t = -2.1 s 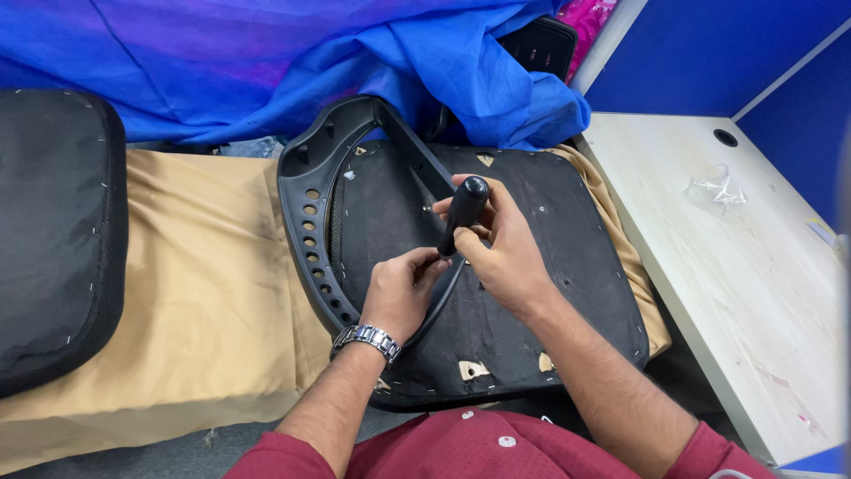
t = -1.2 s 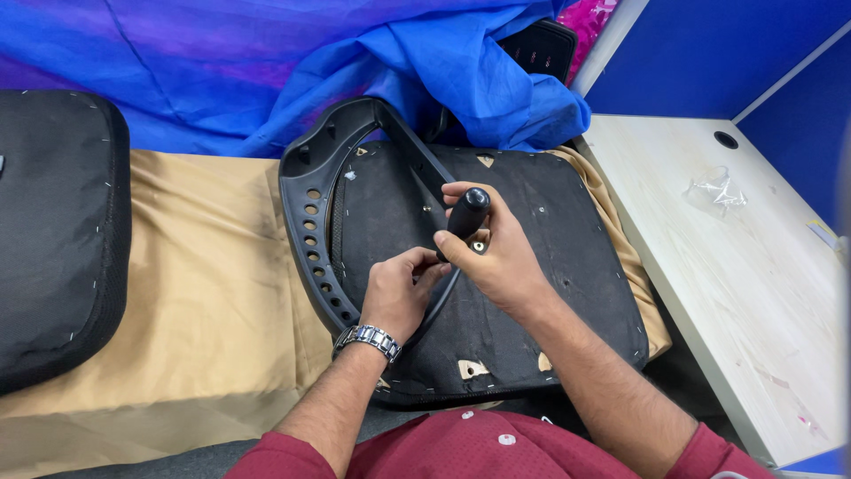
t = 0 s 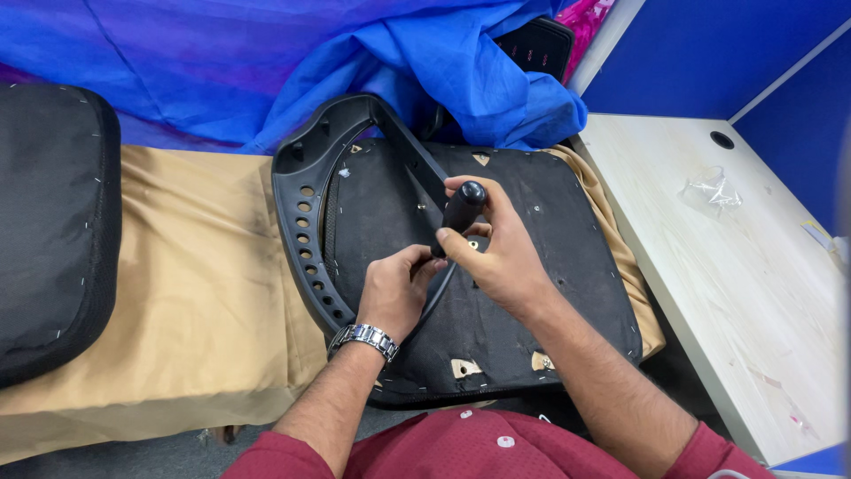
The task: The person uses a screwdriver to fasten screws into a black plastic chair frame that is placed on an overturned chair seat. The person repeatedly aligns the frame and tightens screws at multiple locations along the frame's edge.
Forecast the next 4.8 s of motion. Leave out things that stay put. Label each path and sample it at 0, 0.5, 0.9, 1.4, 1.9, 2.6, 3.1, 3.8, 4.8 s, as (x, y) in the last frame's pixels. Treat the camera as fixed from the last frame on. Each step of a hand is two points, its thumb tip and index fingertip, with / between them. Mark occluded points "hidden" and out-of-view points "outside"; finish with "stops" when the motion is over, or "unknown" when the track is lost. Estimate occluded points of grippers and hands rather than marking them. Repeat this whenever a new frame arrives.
right hand: (444, 235)/(452, 183) (438, 236)/(448, 194) (434, 237)/(447, 187) (434, 241)/(446, 202) (440, 236)/(445, 191) (450, 239)/(458, 189) (453, 232)/(459, 180) (458, 226)/(457, 179) (442, 241)/(453, 201)

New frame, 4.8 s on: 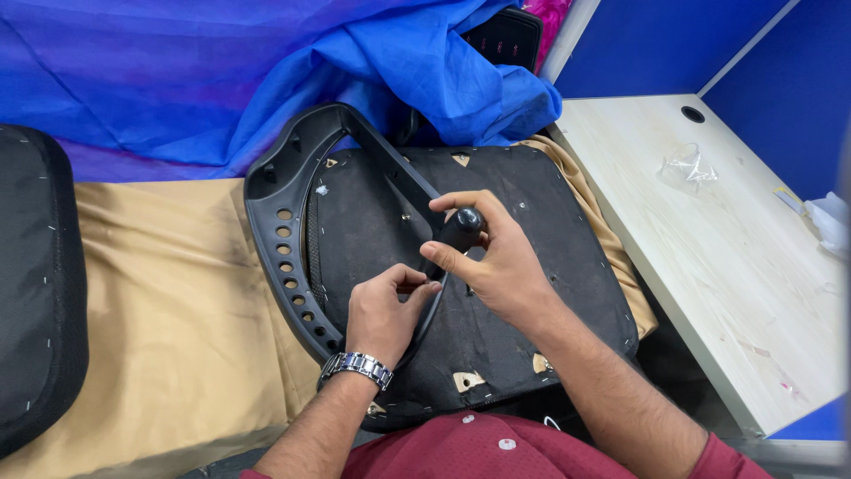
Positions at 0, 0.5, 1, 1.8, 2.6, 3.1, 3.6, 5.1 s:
black-handled screwdriver: (453, 238) (443, 234) (447, 231) (439, 231) (466, 228) (436, 279) (434, 282) (514, 291)
left hand: (434, 286)/(422, 281) (433, 285)/(418, 279) (431, 280)/(429, 271) (423, 280)/(420, 271) (408, 295)/(405, 289) (400, 302)/(399, 293) (407, 305)/(401, 295) (475, 290)/(467, 287)
right hand: (430, 253)/(436, 209) (432, 249)/(436, 200) (438, 242)/(435, 192) (431, 246)/(425, 193) (449, 243)/(440, 221) (432, 297)/(426, 267) (432, 301)/(426, 270) (480, 283)/(472, 284)

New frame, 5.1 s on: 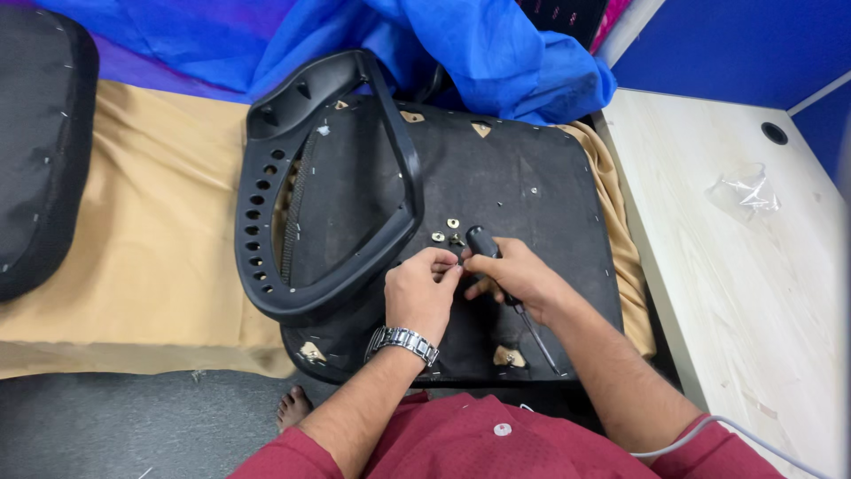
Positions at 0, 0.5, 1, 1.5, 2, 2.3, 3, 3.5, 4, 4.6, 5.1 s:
black-handled screwdriver: (501, 275) (502, 287) (478, 235) (349, 203) (323, 195) (317, 192) (311, 188) (298, 199) (300, 196) (284, 195) (287, 196)
left hand: (459, 265)/(453, 260) (461, 264)/(456, 255) (439, 290)/(437, 279) (280, 275)/(283, 265) (291, 278)/(297, 269) (300, 279)/(302, 267) (303, 279)/(304, 268) (304, 282)/(308, 273) (307, 282)/(301, 273) stops
right hand: (468, 259)/(462, 259) (477, 269)/(470, 267) (484, 189)/(470, 200) (333, 183)/(345, 161) (294, 187)/(308, 149) (286, 192)/(297, 138) (280, 195)/(293, 134) (282, 221)/(272, 172) (294, 224)/(279, 178) (267, 236)/(271, 173) (262, 238)/(269, 188)

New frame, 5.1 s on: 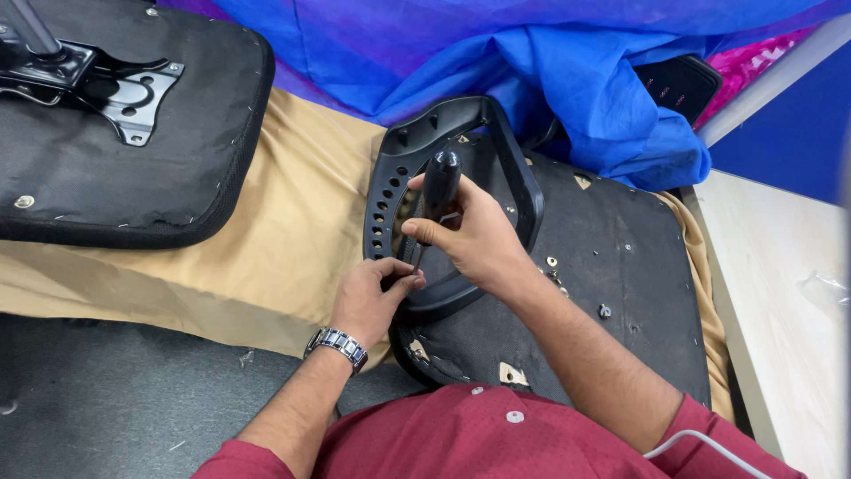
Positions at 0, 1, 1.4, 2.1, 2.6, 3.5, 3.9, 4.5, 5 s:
right hand: (409, 231)/(418, 193) (409, 226)/(422, 196) (405, 230)/(416, 191) (412, 221)/(417, 182) stops

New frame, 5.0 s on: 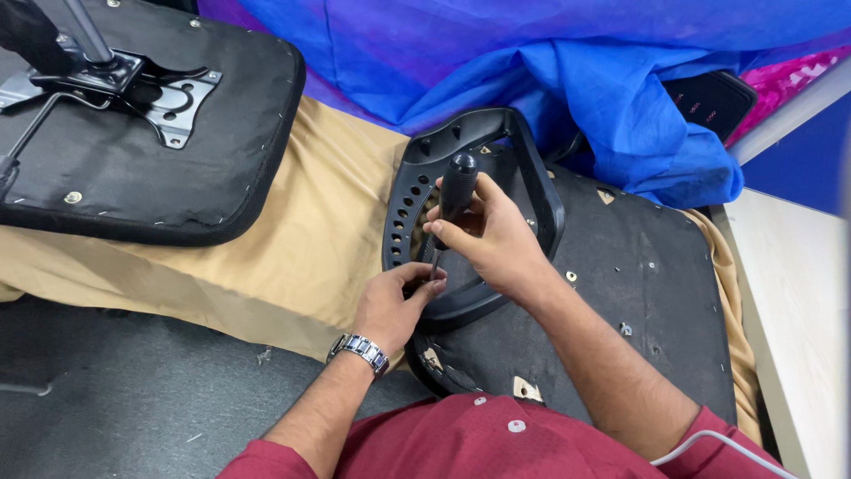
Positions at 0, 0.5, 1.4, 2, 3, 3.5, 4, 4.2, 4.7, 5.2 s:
right hand: (431, 225)/(437, 184) (435, 224)/(439, 180) (435, 233)/(442, 197) (442, 222)/(450, 172) (427, 242)/(432, 209) (427, 236)/(431, 193) (427, 235)/(433, 198) (420, 248)/(424, 213) (420, 243)/(424, 219) (426, 244)/(427, 213)

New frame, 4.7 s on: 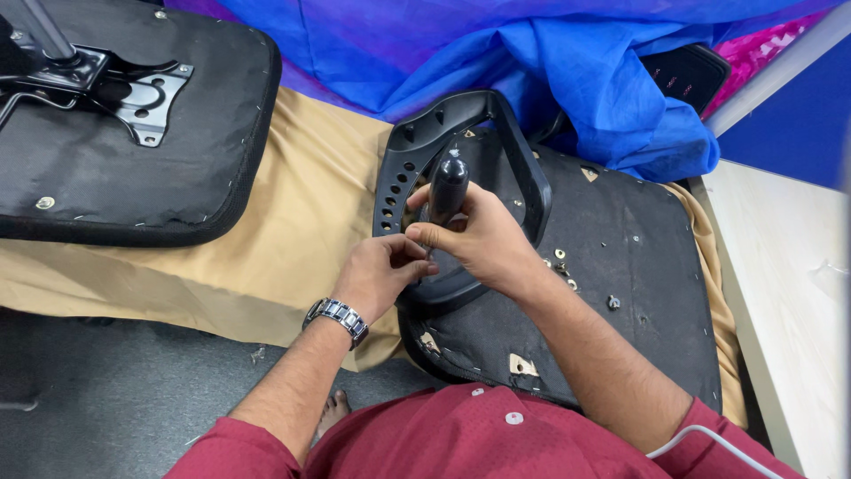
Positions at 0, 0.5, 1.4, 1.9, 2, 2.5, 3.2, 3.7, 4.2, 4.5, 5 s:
right hand: (411, 232)/(413, 207) (417, 232)/(415, 201) (419, 234)/(419, 200) (414, 237)/(419, 204) (416, 231)/(420, 202) (417, 230)/(423, 185) (412, 237)/(415, 198) (414, 241)/(416, 205) (414, 233)/(419, 205) (418, 234)/(421, 198) (418, 236)/(422, 198)

